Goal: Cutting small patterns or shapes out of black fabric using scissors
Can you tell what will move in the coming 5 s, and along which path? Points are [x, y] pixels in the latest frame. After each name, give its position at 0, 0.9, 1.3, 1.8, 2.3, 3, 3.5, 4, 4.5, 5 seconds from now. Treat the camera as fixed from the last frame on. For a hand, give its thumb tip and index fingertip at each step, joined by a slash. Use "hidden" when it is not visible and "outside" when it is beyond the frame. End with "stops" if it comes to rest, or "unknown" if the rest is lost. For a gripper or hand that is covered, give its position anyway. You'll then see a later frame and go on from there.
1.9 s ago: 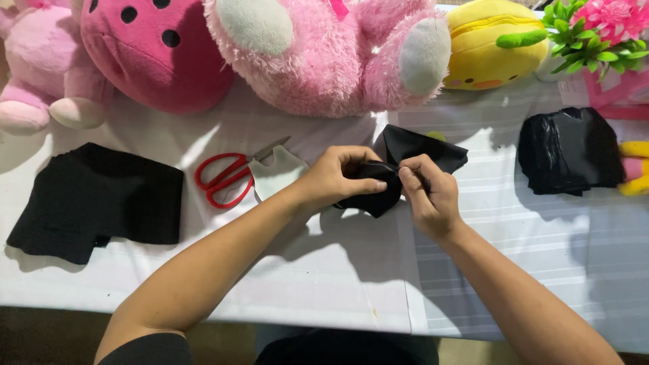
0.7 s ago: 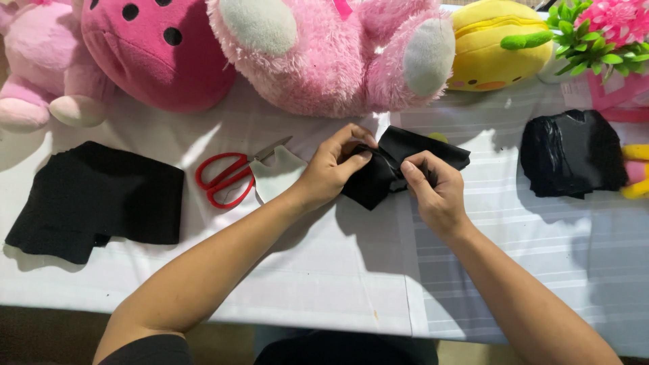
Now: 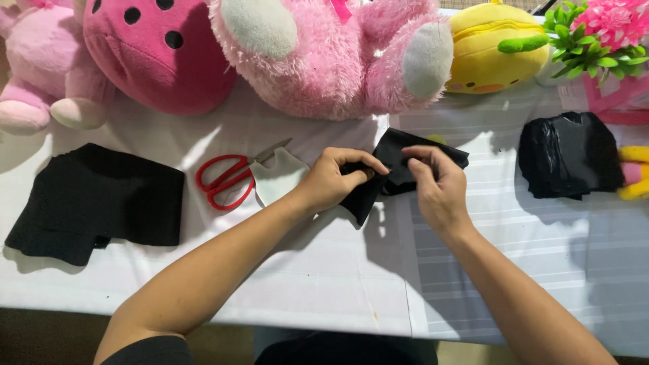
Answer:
small black thread snips: [424, 164] [414, 177] [405, 178] [409, 174] [408, 173] [411, 180] [420, 177] [417, 178] stops
left hand: [369, 175]/[385, 173] [375, 165]/[378, 144] [371, 165]/[372, 152] [367, 162]/[369, 154] [371, 165]/[371, 147] [380, 186]/[382, 166] [379, 182]/[381, 169] [376, 183]/[382, 171] [377, 190]/[392, 172] [367, 191]/[368, 182]
right hand: [416, 158]/[404, 152] [417, 165]/[387, 170] [408, 163]/[383, 169] [412, 159]/[389, 164] [410, 160]/[392, 165] [394, 175]/[388, 179] [405, 167]/[399, 173] [402, 167]/[398, 170] [402, 170]/[398, 173] [398, 166]/[394, 168]

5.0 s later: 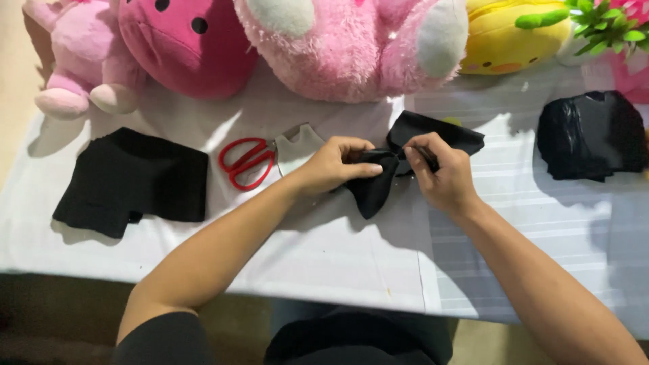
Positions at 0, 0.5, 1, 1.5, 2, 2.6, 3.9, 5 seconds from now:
small black fabric piece with traced outline: [373, 180] [367, 181] [368, 176] [367, 179] [358, 173] stops
small black thread snips: [427, 157] [425, 158] [426, 160] [423, 162] [401, 169] [401, 170] [399, 166] [401, 171]
left hand: [381, 171]/[381, 162] [372, 171]/[379, 160] [367, 162]/[379, 167] [371, 169]/[387, 157] [374, 161]/[381, 145] [375, 167]/[379, 141] [379, 171]/[383, 140] [379, 175]/[385, 145]
right hand: [411, 147]/[408, 149] [409, 147]/[406, 150] [410, 150]/[407, 155] [407, 153]/[404, 156] [405, 163]/[387, 170] [399, 159]/[385, 170] stops

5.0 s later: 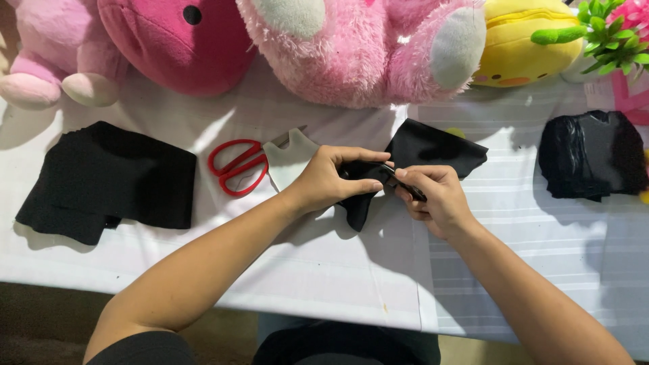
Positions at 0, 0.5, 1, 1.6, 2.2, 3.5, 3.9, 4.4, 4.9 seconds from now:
small black fabric piece with traced outline: [361, 190] [360, 191] [360, 191] [358, 197] [367, 170] [366, 178] [362, 177] [356, 162] [356, 161]
small black thread snips: [404, 181] [403, 182] [402, 182] [408, 181] [420, 173] [419, 172] [416, 172] [416, 177] [393, 187]
left hand: [383, 187]/[389, 155] [383, 189]/[391, 155] [383, 190]/[391, 154] [377, 197]/[382, 123] [373, 165]/[373, 135] [372, 172]/[389, 155] [366, 156]/[378, 158] [371, 160]/[374, 137] [373, 163]/[374, 134]
right hand: [399, 173]/[390, 180] [396, 175]/[388, 180] [396, 174]/[390, 184] [391, 184]/[387, 184] [403, 179]/[398, 187] [404, 175]/[396, 181] [402, 175]/[395, 182] [418, 162]/[397, 163] [398, 171]/[371, 176]

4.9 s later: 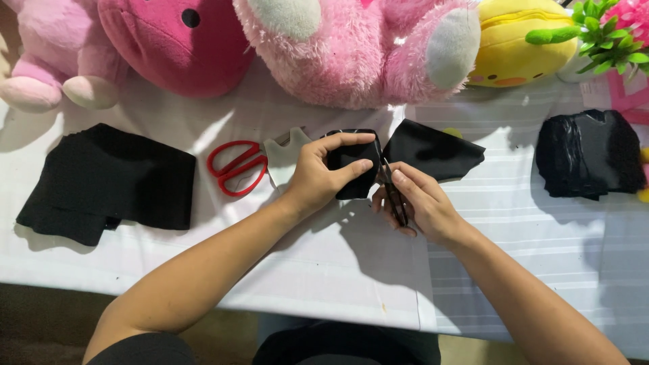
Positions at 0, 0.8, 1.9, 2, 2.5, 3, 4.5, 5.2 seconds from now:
small black thread snips: [391, 188] [392, 177] [392, 179] [392, 179] [397, 184] [413, 168] [393, 177] [395, 179]
left hand: [371, 164]/[372, 136] [378, 172]/[378, 139] [370, 155]/[376, 138] [370, 157]/[375, 139] [377, 166]/[374, 140] [366, 154]/[361, 126] [380, 173]/[379, 138] [382, 175]/[380, 139]
right hand: [396, 172]/[369, 177] [401, 169]/[373, 177] [398, 171]/[373, 180] [399, 172]/[372, 180] [400, 172]/[373, 172] [422, 156]/[400, 150] [399, 171]/[379, 170] [397, 170]/[380, 172]

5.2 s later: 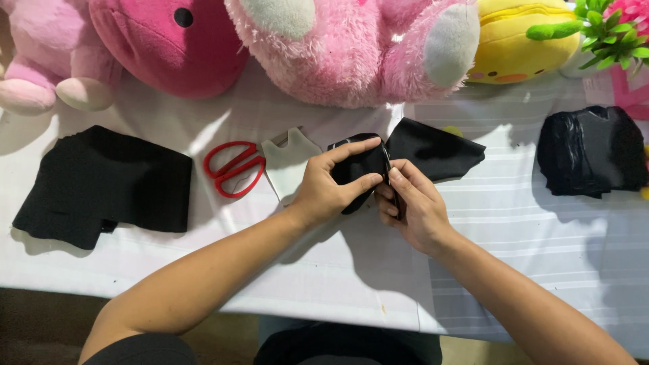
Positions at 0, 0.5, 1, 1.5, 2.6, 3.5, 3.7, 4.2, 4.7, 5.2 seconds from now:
small black fabric piece with traced outline: [358, 169] [358, 170] [355, 172] [360, 181] [365, 187] [359, 181] stops
small black thread snips: [392, 179] [392, 180] [396, 182] [412, 176] [412, 180] [389, 183] stops
left hand: [379, 176]/[377, 140] [379, 178]/[377, 141] [360, 156]/[365, 135] [369, 169]/[369, 141] [375, 173]/[375, 164] [369, 165]/[369, 156] [372, 168]/[371, 157] stops
right hand: [395, 170]/[378, 173] [393, 171]/[378, 174] [400, 172]/[387, 167] [395, 174]/[391, 182] [423, 166]/[395, 169] [395, 177]/[377, 177] stops

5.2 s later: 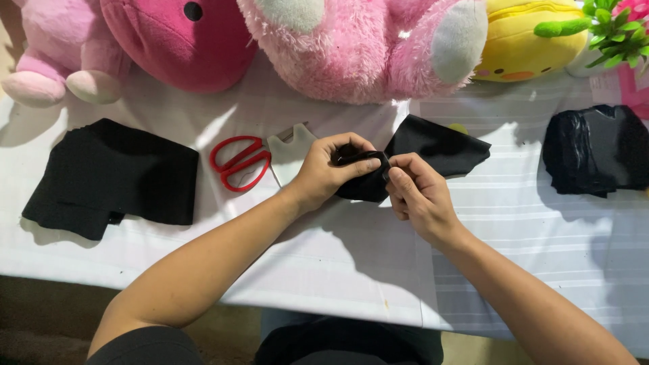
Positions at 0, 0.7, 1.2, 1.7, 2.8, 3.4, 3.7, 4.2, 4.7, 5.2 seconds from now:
small black thread snips: [391, 173] [402, 182] [397, 179] [393, 176] [427, 161] [413, 173] [401, 168] stops
left hand: [380, 163]/[377, 154] [376, 158]/[377, 150] [377, 158]/[378, 152] [379, 161]/[378, 153] [382, 181]/[371, 115] [375, 160]/[387, 135] [376, 164]/[387, 137] [379, 166]/[389, 138] stops
right hand: [397, 171]/[383, 172] [405, 168]/[384, 177] [399, 169]/[381, 174] [396, 168]/[384, 172] [408, 157]/[404, 166] [424, 157]/[397, 154] [410, 163]/[390, 164] stops

